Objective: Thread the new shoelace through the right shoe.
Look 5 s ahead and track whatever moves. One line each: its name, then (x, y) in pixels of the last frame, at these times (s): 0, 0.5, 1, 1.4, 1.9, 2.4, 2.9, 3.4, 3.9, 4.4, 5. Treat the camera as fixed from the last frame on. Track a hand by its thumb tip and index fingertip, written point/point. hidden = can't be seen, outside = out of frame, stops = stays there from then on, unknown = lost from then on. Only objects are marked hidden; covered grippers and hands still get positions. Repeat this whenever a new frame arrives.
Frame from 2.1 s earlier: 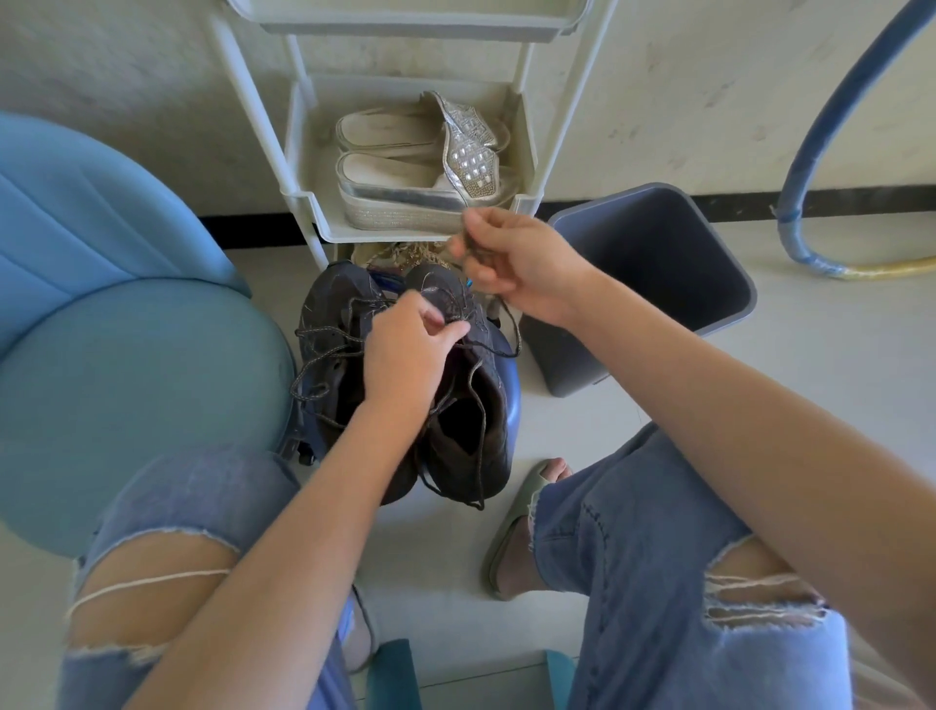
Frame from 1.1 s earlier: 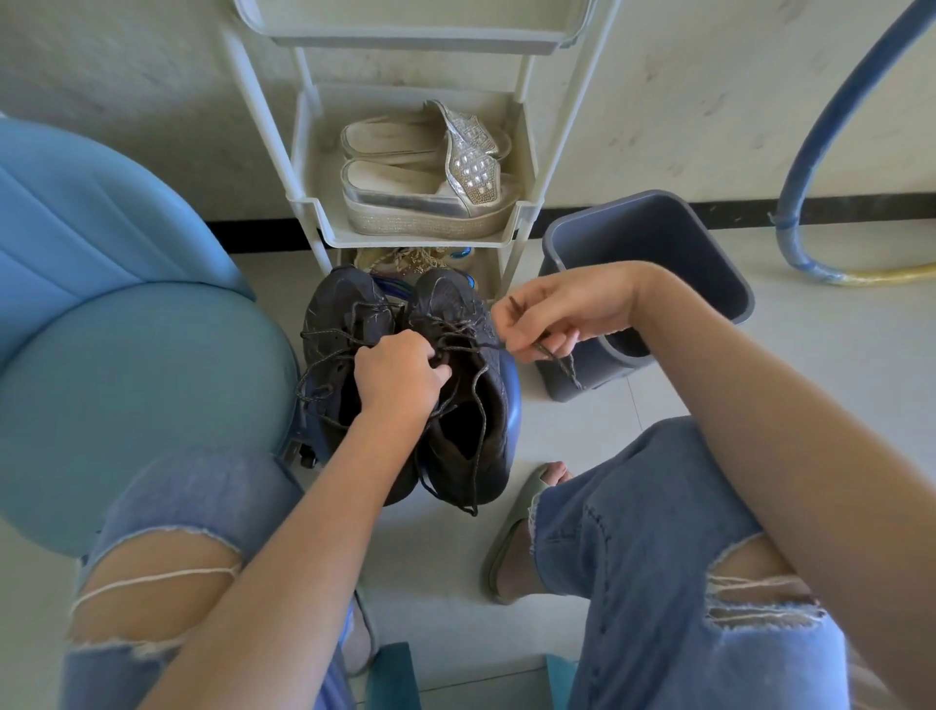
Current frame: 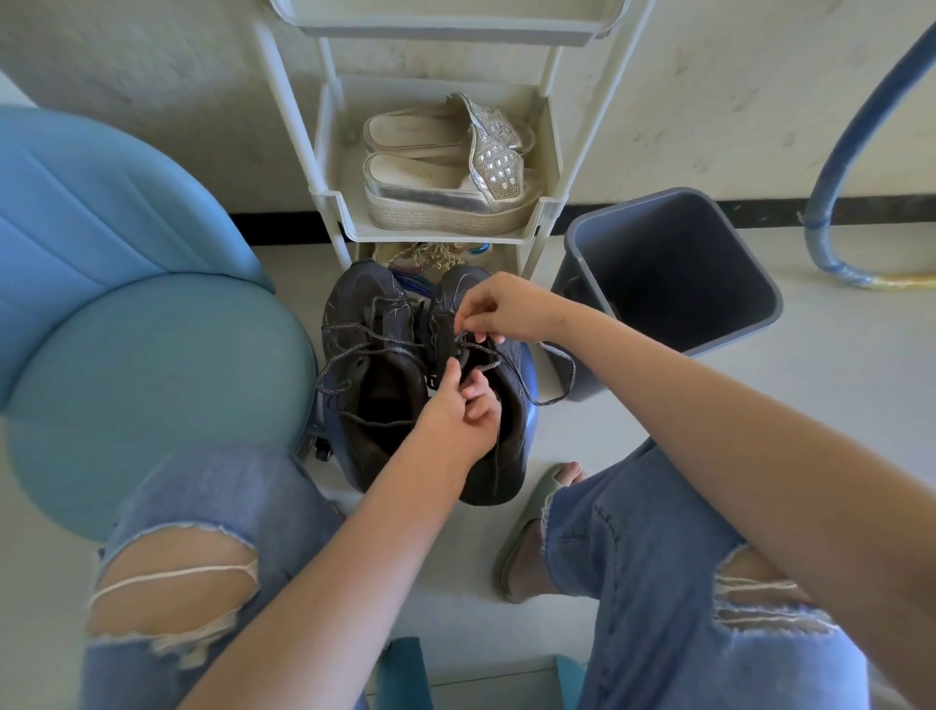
black shoelace: (486, 351) (484, 350) (483, 348) (482, 350) (482, 355) (465, 355) (457, 367) (463, 348) (478, 350) (467, 350) (474, 341)
left hand: (459, 355)/(484, 367) (465, 359)/(488, 363) (465, 373)/(471, 363) (468, 378)/(474, 368) (466, 370)/(472, 363) (450, 367)/(472, 358) (458, 369)/(476, 359) (444, 339)/(421, 372) (462, 367)/(446, 357) (386, 310)/(400, 328) (441, 326)/(443, 310)
right hand: (467, 322)/(460, 333) (464, 329)/(458, 332) (467, 326)/(466, 336) (461, 333)/(460, 338) (458, 339)/(461, 346) (453, 362)/(444, 355) (415, 375)/(419, 375) (438, 294)/(433, 302) (476, 362)/(508, 371) (506, 368)/(514, 371) (503, 370)/(516, 374)

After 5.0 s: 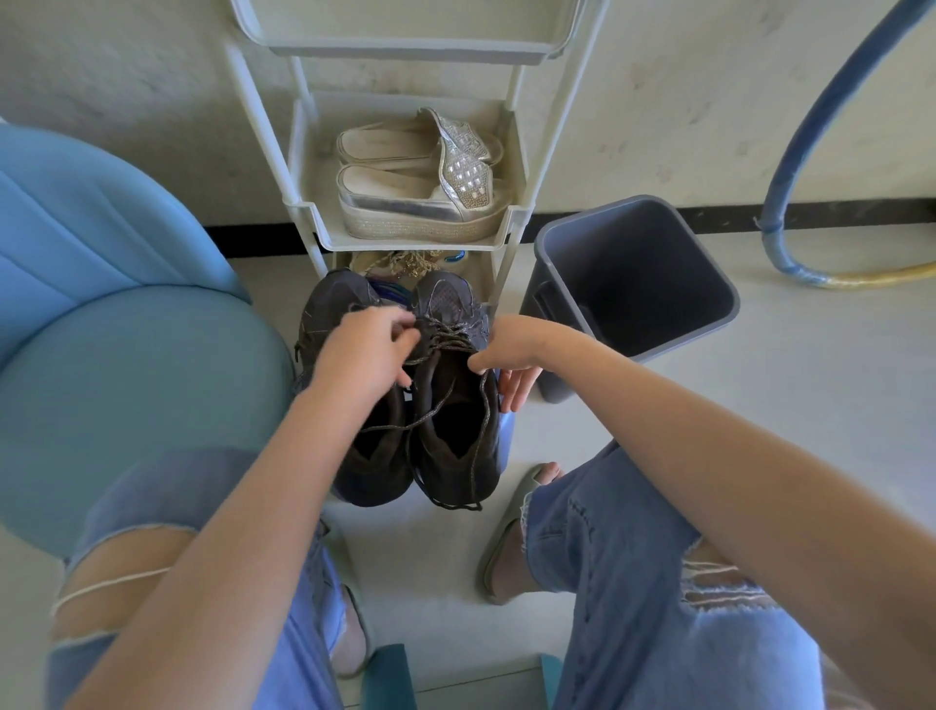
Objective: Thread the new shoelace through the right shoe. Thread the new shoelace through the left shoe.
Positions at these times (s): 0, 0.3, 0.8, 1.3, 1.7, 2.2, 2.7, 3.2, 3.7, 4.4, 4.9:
black shoelace: (442, 340) (450, 345) (452, 345) (459, 343) (462, 337) (492, 285) (471, 310) (451, 334) stops
black shoelace: (383, 426) (383, 426) (383, 426) (383, 426) (383, 426) (383, 426) (363, 340) (354, 354) (334, 256) (370, 302) (389, 326)
left hand: (414, 329)/(417, 314) (414, 350)/(426, 359) (418, 351)/(425, 361) (453, 369)/(442, 344) (411, 321)/(434, 302) (475, 258)/(507, 266) (360, 342)/(352, 330) (337, 338)/(341, 346) (320, 263)/(339, 276) (342, 303)/(358, 314) (440, 360)/(457, 372)
right hand: (476, 371)/(489, 375) (482, 363)/(496, 380) (485, 374)/(496, 387) (491, 371)/(499, 381) (498, 354)/(493, 358) (519, 245)/(507, 248) (409, 323)/(390, 335) (371, 389)/(379, 390) (385, 220)/(363, 194) (403, 282)/(392, 278) (347, 291)/(390, 320)

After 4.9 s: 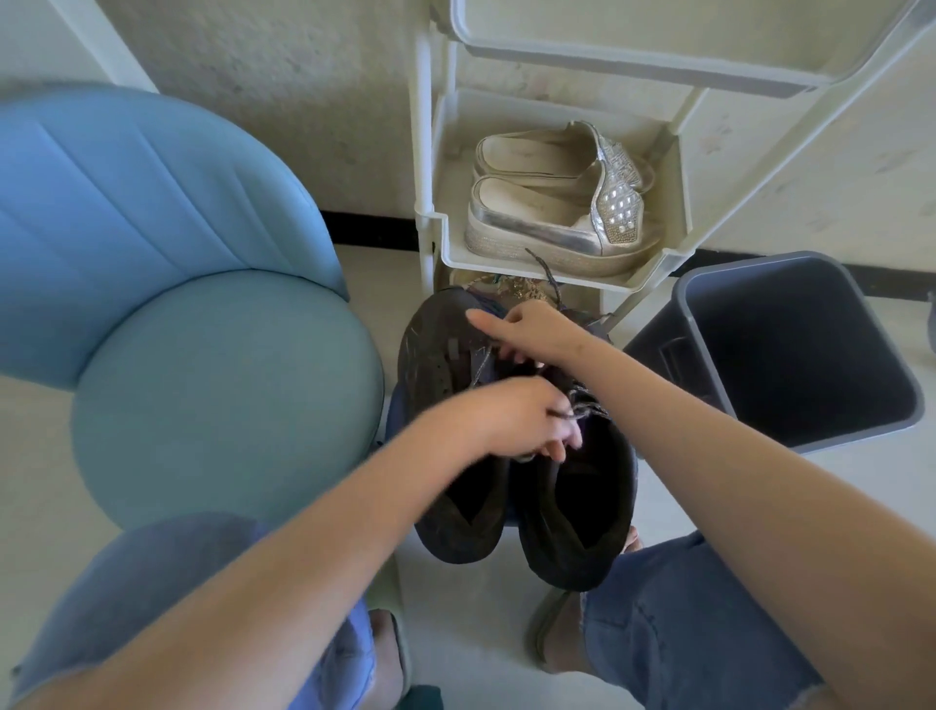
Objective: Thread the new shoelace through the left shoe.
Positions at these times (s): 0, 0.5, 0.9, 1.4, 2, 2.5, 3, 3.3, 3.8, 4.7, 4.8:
black shoelace: (505, 366) (504, 336) (498, 327) (516, 351) (494, 330) (491, 336) (479, 332) (499, 333) (487, 337) (476, 343) (477, 343)
left hand: (570, 426)/(583, 440) (501, 294)/(484, 319) (489, 269)/(504, 274) (529, 326)/(509, 307) (466, 343)/(451, 369) (486, 348)/(479, 361) (479, 368)/(478, 354) (475, 371)/(477, 355) (475, 367)/(477, 351) (463, 354)/(473, 356) (464, 352)/(475, 359)
right hand: (465, 318)/(501, 354) (514, 304)/(509, 290) (519, 349)/(506, 334) (481, 279)/(478, 292) (502, 279)/(491, 293) (485, 327)/(484, 335) (472, 334)/(470, 337) (505, 342)/(510, 352) (487, 332)/(491, 341) (477, 334)/(478, 337) (478, 330)/(477, 337)

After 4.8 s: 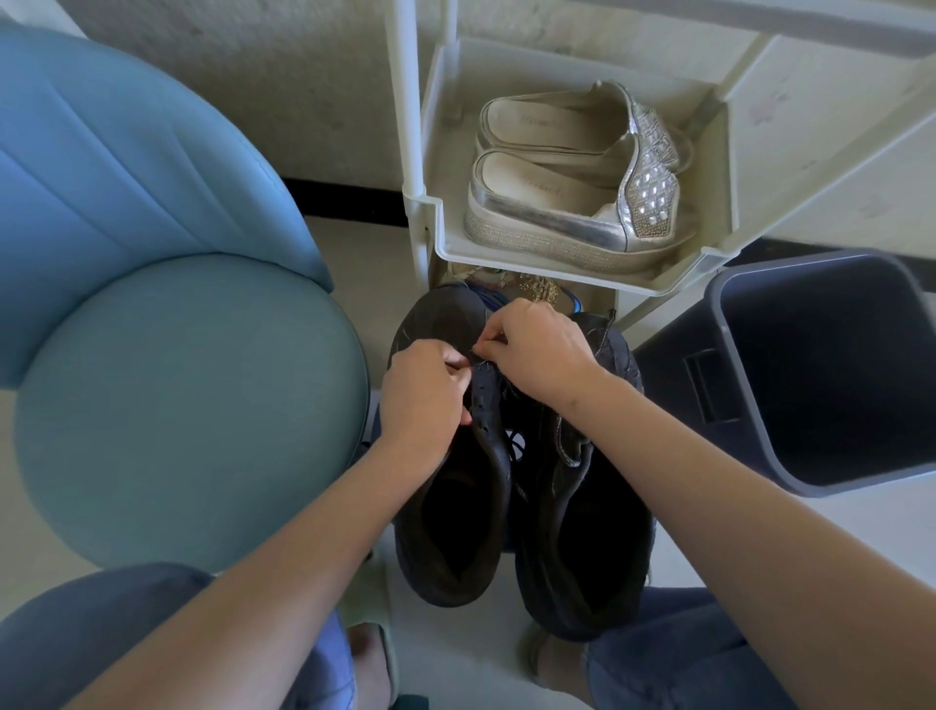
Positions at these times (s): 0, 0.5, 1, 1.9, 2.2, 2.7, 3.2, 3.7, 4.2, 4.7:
black shoelace: (474, 363) (470, 360) (460, 364) (428, 332) (436, 321) (365, 346) (460, 350) (377, 307) (483, 344) (492, 343)
left hand: (460, 363)/(473, 372) (458, 359)/(462, 351) (442, 357)/(435, 363) (472, 362)/(474, 359) (447, 331)/(455, 345) (317, 270)/(343, 278) (453, 330)/(447, 337) (245, 211)/(266, 234) (474, 372)/(455, 346) (456, 362)/(451, 356)
right hand: (477, 338)/(476, 343) (461, 412)/(449, 341) (467, 387)/(457, 357) (394, 291)/(402, 301) (445, 322)/(437, 285) (477, 403)/(441, 347) (471, 397)/(453, 349) (479, 391)/(455, 351) (513, 328)/(502, 313) (525, 312)/(521, 305)

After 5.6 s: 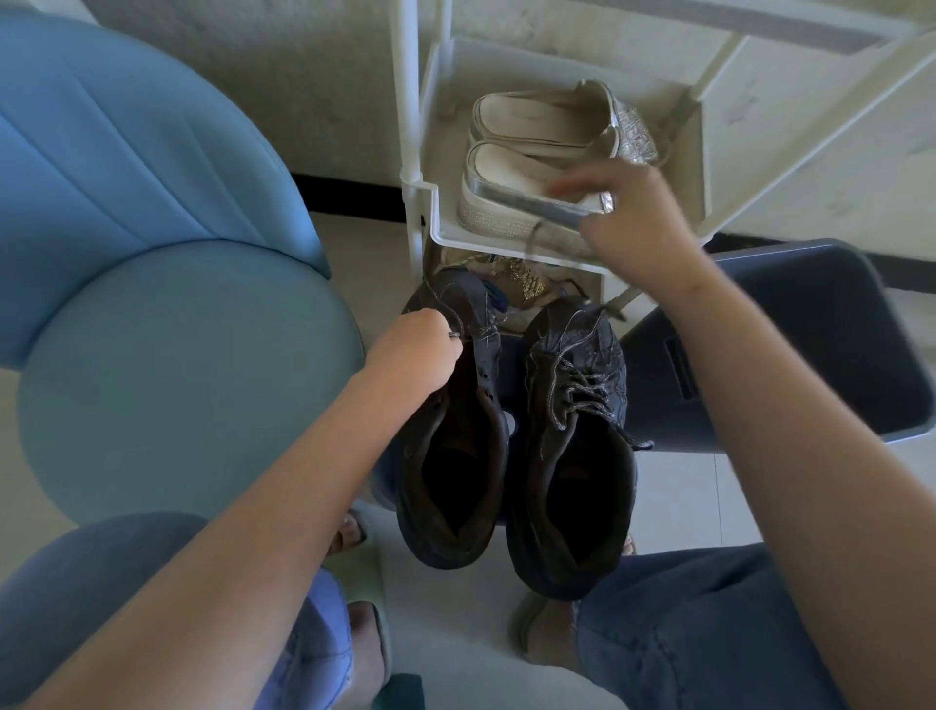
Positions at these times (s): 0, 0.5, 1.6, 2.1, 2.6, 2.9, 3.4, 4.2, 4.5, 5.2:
black shoelace: (505, 300) (443, 320) (473, 284) (463, 327) (500, 314) (509, 291) (448, 327) (453, 329) (459, 326) (467, 330)
left hand: (446, 336)/(437, 353) (412, 298)/(405, 311) (440, 264)/(456, 274) (423, 320)/(441, 315) (469, 292)/(474, 286) (432, 296)/(451, 276) (430, 332)/(424, 330) (437, 340)/(447, 346) (434, 336)/(439, 339) (441, 330)/(449, 334)
right hand: (579, 226)/(542, 187) (461, 365)/(458, 324) (521, 188)/(489, 198) (463, 299)/(453, 302) (580, 277)/(588, 275) (542, 209)/(536, 208) (449, 333)/(440, 334) (460, 324)/(445, 329) (473, 313)/(461, 322) (482, 313)/(475, 314)

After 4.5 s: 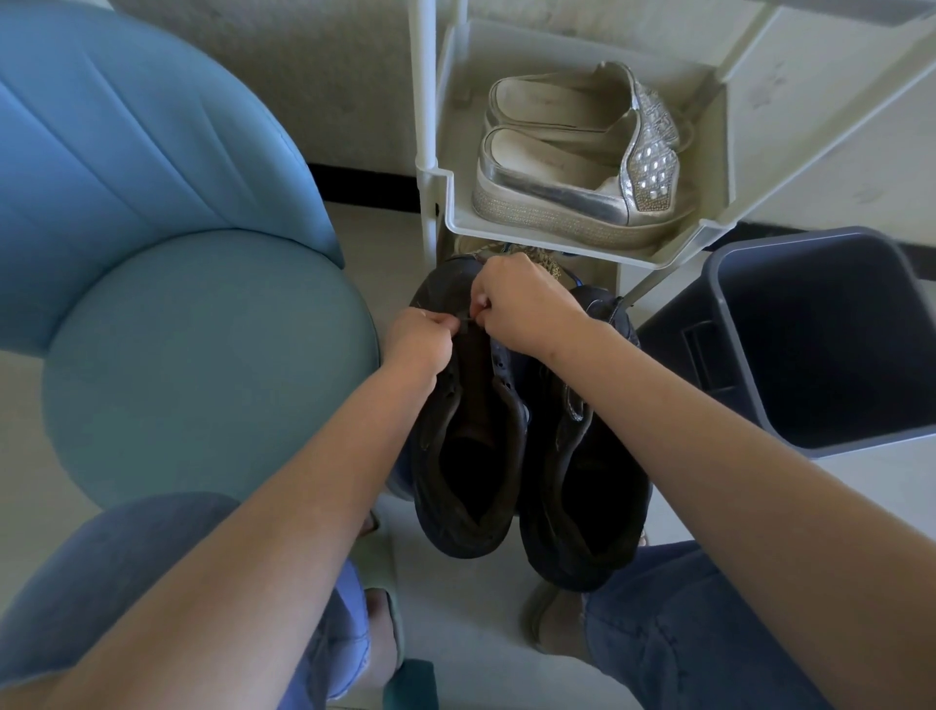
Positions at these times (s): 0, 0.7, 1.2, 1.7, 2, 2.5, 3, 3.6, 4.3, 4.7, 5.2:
black shoelace: (474, 316) (482, 320) (472, 318) (470, 318) (468, 315) (450, 302) (422, 282) (479, 302) (449, 341) stops
left hand: (448, 326)/(453, 329) (456, 320)/(464, 324) (446, 324)/(449, 310) (453, 321)/(454, 312) (453, 316)/(445, 310) (431, 289)/(423, 284) (461, 345)/(448, 346) (430, 337)/(445, 332) (427, 334)/(439, 326) stops
right hand: (488, 303)/(476, 312) (497, 303)/(490, 304) (480, 324)/(471, 311) (492, 316)/(470, 307) (491, 318)/(468, 311) (443, 306)/(438, 299) (414, 203)/(408, 199) (465, 212)/(456, 215) (460, 335)/(448, 341) (459, 337)/(460, 328) (462, 339)/(463, 329)

